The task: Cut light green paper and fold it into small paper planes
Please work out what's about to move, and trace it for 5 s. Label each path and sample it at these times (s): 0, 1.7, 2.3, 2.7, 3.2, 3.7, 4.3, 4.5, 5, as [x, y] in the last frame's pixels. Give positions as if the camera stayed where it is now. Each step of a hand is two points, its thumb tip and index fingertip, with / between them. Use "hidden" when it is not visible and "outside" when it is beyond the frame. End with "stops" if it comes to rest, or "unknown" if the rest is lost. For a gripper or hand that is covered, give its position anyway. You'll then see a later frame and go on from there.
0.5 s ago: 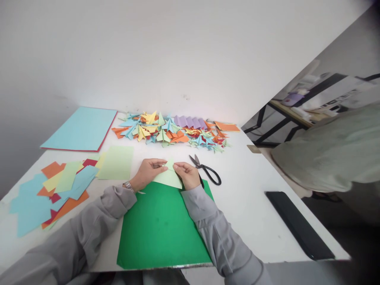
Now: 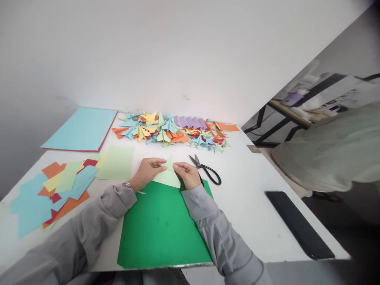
folded light green paper: [169, 175] [166, 177] [168, 176] [168, 179] [168, 181] [168, 180] [166, 191] [166, 192] [169, 185]
left hand: [168, 168]/[167, 163] [170, 171]/[165, 175] [167, 163]/[169, 162] [168, 169]/[168, 167] [170, 174]/[168, 169] [169, 172]/[166, 168] [171, 183]/[168, 179] [170, 184]/[169, 180] [170, 174]/[168, 172]
right hand: [173, 166]/[173, 167] [170, 168]/[173, 176] [172, 167]/[176, 175] [169, 170]/[174, 176] [169, 170]/[176, 178] [168, 173]/[177, 179] [170, 170]/[177, 182] [172, 168]/[177, 183] [169, 171]/[179, 181]

